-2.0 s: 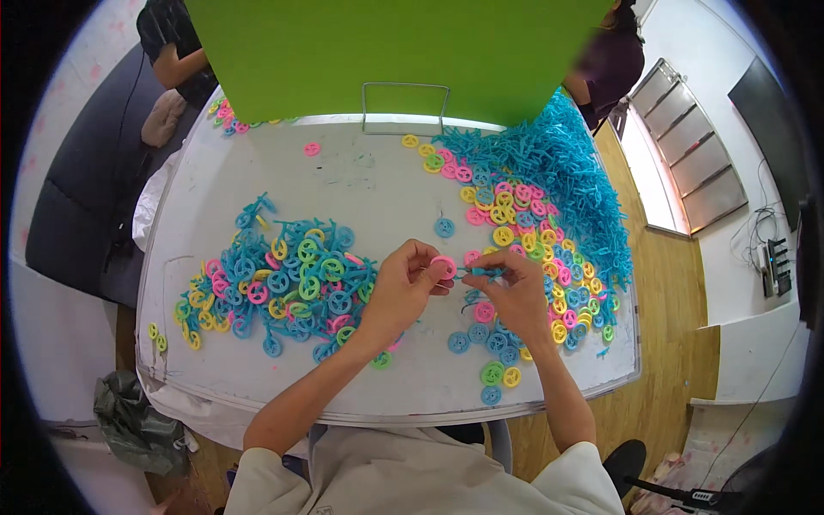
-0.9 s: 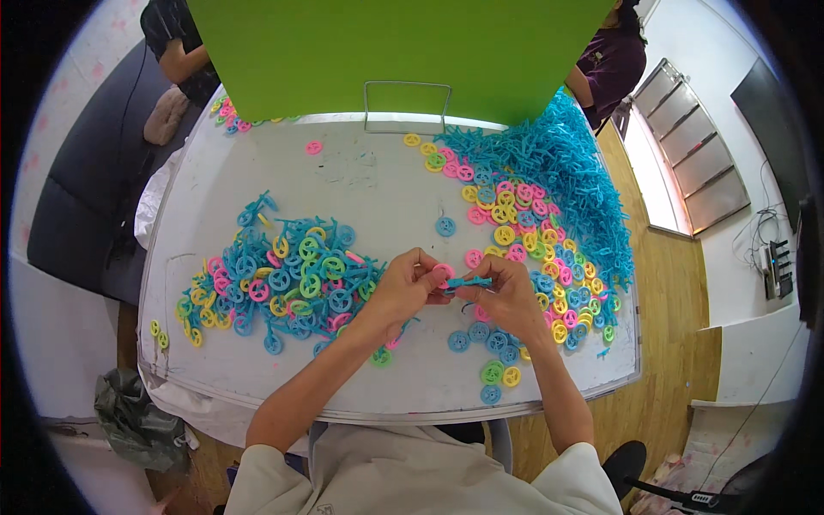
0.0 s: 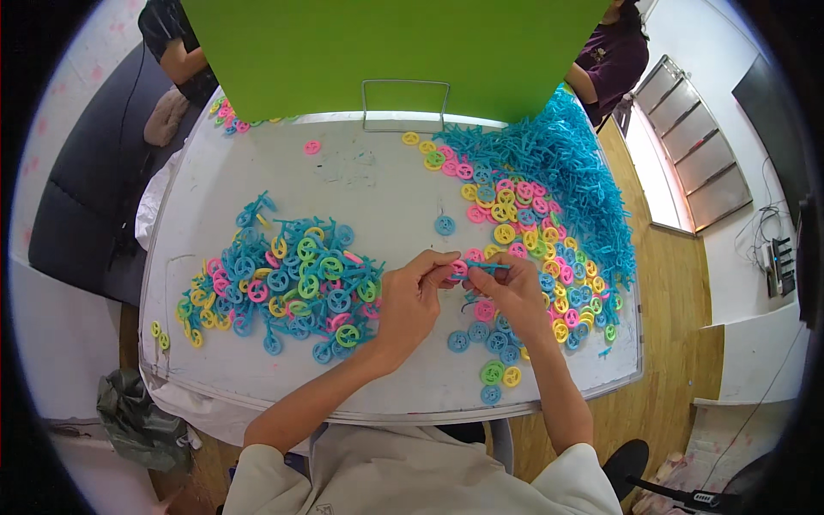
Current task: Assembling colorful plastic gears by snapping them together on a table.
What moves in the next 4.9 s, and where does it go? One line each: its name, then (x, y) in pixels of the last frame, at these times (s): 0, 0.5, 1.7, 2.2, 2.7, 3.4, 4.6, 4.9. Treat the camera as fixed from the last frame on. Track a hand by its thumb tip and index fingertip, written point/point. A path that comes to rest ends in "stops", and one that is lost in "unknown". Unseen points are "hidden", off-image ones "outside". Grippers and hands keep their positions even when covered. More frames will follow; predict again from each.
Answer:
pink plastic wheel: (458, 269) (456, 264) hidden hidden (461, 307) (459, 306) (332, 272) (297, 261)
teal plastic toy frame: (485, 267) (485, 264) (530, 260) (480, 273) (470, 277) (465, 286) (349, 264) (315, 257)
pink plastic wheel: (484, 309) (484, 309) (466, 276) (448, 269) (449, 267) (452, 266) (360, 253) (331, 249)
left hand: (444, 267)/(455, 257) (445, 263)/(453, 260) (471, 277)/(466, 266) (451, 267)/(446, 265) (450, 265)/(441, 263) (446, 263)/(448, 256) (333, 237)/(343, 230) (404, 292)/(403, 268)
right hand: (470, 270)/(470, 267) (470, 265)/(472, 267) (504, 251)/(498, 246) (461, 278)/(464, 268) (461, 277)/(463, 262) (467, 271)/(469, 266) (610, 332)/(615, 326) (616, 357)/(622, 349)

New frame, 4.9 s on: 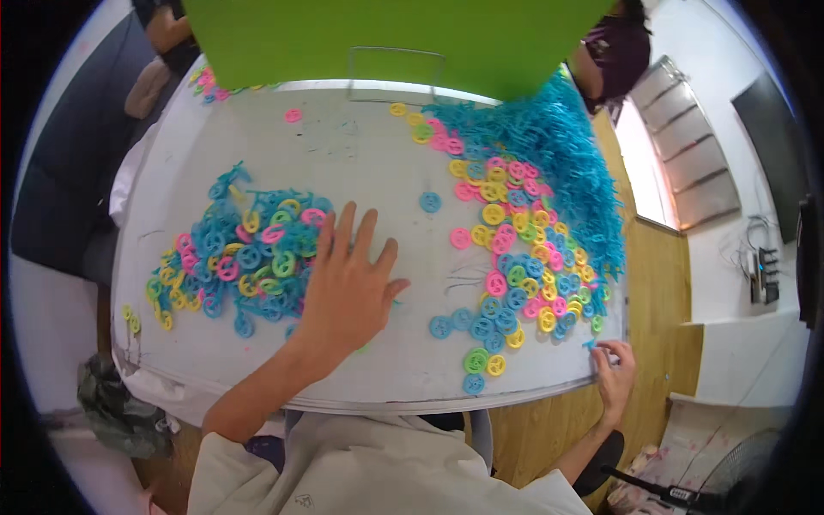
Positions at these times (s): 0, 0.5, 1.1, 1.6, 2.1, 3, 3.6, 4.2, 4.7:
teal plastic toy frame: (294, 228) (294, 228) (300, 235) (308, 239) hidden hidden hidden hidden hidden
pink plastic wheel: (313, 216) (313, 216) (320, 237) (333, 242) stops
pink plastic wheel: (292, 116) (292, 116) (292, 116) (292, 116) (292, 116) (427, 244) (410, 226) (411, 237) (409, 238)
teal plastic toy frame: hidden hidden hidden hidden hidden hidden (440, 221) (446, 240) (436, 265)
left hand: (390, 272)/(389, 246) (210, 234)/(207, 208) (202, 301)/(183, 272) (213, 318)/(182, 289) (291, 135)/(290, 114) (420, 253)/(420, 240) (406, 216)/(414, 216) (407, 231)/(411, 228) (410, 235)/(404, 236)
right hand: (603, 352)/(609, 344) (382, 313)/(381, 252) (310, 322)/(333, 248) (287, 345)/(293, 274) (402, 272)/(409, 230) (494, 139)/(497, 126) (457, 225)/(446, 213) (429, 247)/(433, 233) (429, 243)/(429, 228)

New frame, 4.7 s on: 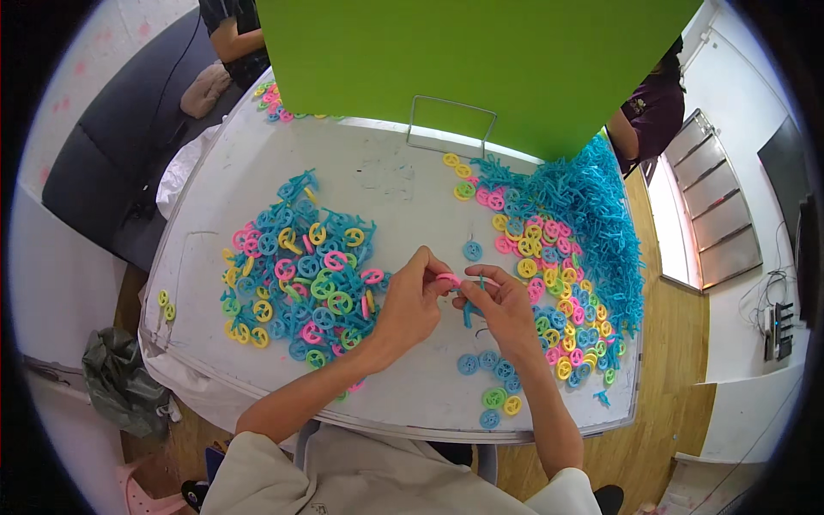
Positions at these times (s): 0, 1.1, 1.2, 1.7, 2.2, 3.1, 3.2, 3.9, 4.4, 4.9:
pink plastic wheel: (447, 279) (453, 273) (453, 270) (476, 276) (312, 298) (158, 313) (164, 306) stops
teal plastic toy frame: (467, 306) (459, 297) (456, 298) (468, 301) (540, 244) (503, 256) (509, 260) (524, 257) (489, 293) (486, 296)
pink plastic wheel: (496, 286) (496, 286) (496, 286) (496, 286) (496, 286) hidden hidden (489, 292) (463, 279) (458, 283)
left hand: (448, 277)/(442, 277) (444, 269)/(454, 259) (444, 266)/(453, 257) (471, 256)/(478, 260) (491, 253)/(498, 243) (151, 308)/(148, 302) (152, 304)/(148, 297) (488, 289)/(484, 274) (467, 273)/(463, 273) (463, 283)/(459, 283)
right hand: (464, 285)/(465, 272) (466, 282)/(465, 279) (466, 283)/(466, 277) (481, 296)/(479, 268) (553, 245)/(543, 250) (525, 256)/(513, 265) (525, 258)/(513, 267) (532, 251)/(524, 250) (478, 299)/(485, 289) (476, 303)/(488, 297)

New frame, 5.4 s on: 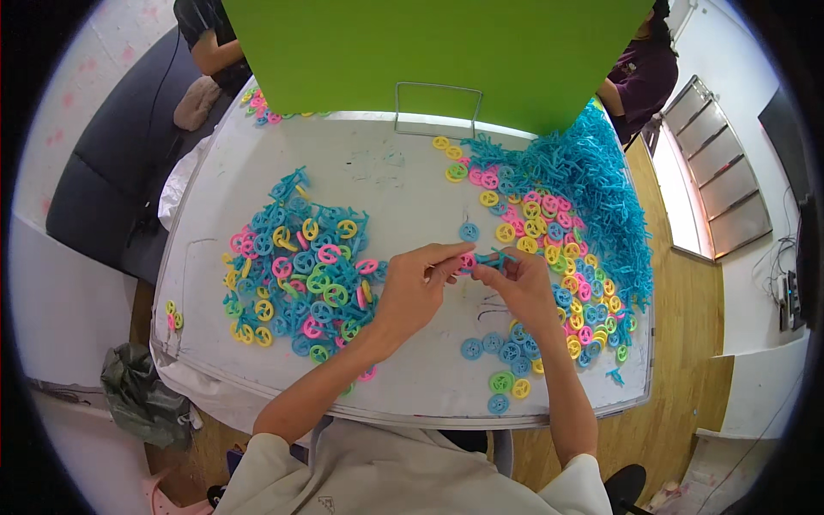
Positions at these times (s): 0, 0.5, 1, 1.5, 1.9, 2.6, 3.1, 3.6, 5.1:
pink plastic wheel: (465, 263) (468, 263) (462, 258) (458, 261) (451, 260) (385, 263) (338, 265) stops
blue plastic wheel: (469, 232) (469, 232) (469, 232) (469, 232) (469, 232) (469, 232) (482, 239) (461, 256) (467, 259)
teal plastic toy frame: hidden hidden hidden hidden hidden hidden (513, 246) (486, 264) (490, 262)
left hand: (460, 261)/(467, 254) (453, 260)/(463, 252) (449, 254)/(454, 250) (448, 257)/(450, 255) (453, 264)/(457, 255) (386, 232)/(402, 210) (472, 246)/(470, 230) (463, 256)/(464, 253) (458, 255)/(471, 246)
right hand: (477, 270)/(481, 267) (480, 260)/(472, 269) (474, 258)/(468, 262) (469, 263)/(473, 265) (471, 268)/(474, 268) (536, 189)/(539, 180) (523, 243)/(520, 236) (487, 270)/(485, 259) (486, 265)/(486, 264)

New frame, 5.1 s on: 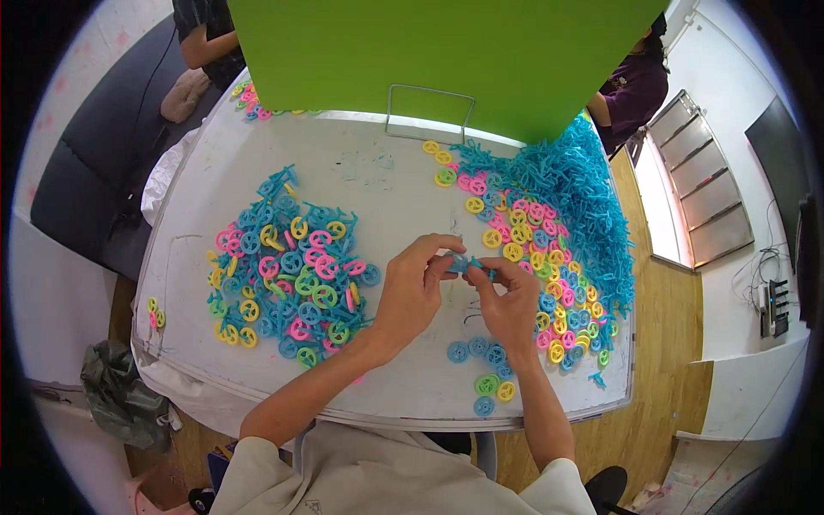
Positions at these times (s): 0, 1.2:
teal plastic toy frame: (478, 267) (522, 279)
left hand: (446, 258)/(459, 250) (479, 232)/(475, 229)
right hand: (473, 269)/(473, 269) (519, 247)/(509, 236)

